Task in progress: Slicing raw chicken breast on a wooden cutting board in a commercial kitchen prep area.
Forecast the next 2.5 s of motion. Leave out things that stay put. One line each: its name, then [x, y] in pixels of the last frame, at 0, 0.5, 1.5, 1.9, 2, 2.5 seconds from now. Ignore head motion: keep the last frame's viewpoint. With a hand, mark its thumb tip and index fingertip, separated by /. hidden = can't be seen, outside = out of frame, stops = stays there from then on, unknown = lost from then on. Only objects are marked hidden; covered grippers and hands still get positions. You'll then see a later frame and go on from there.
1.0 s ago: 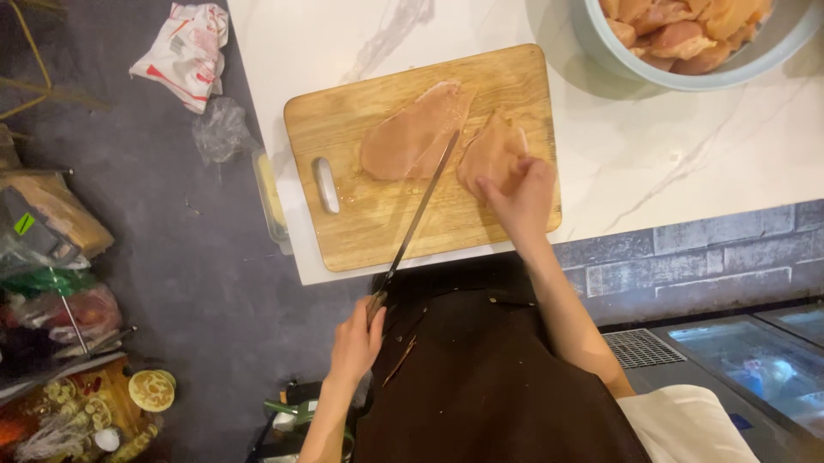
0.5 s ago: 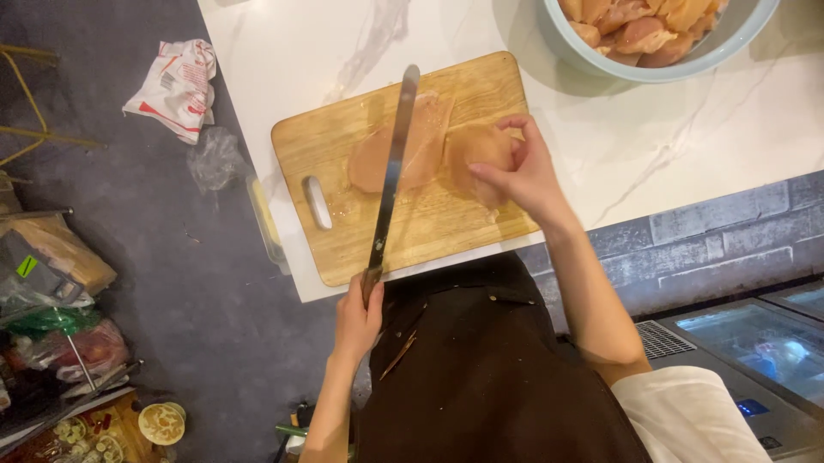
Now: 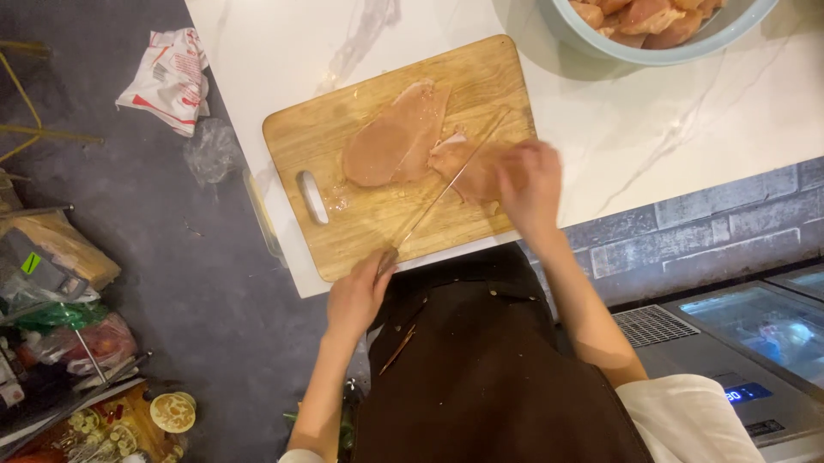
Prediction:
long kitchen knife: [435, 201] [417, 232] [414, 232] [421, 216] [443, 213] [450, 219]
left hand: [392, 268]/[382, 246] [378, 306]/[369, 285] [374, 309]/[365, 294] [389, 292]/[378, 283] [405, 292]/[394, 284] [415, 302]/[402, 291]
right hand: [497, 171]/[506, 154] [465, 170]/[471, 168] [464, 169]/[471, 169] [490, 168]/[495, 165] [488, 170]/[497, 164] [479, 177]/[485, 175]

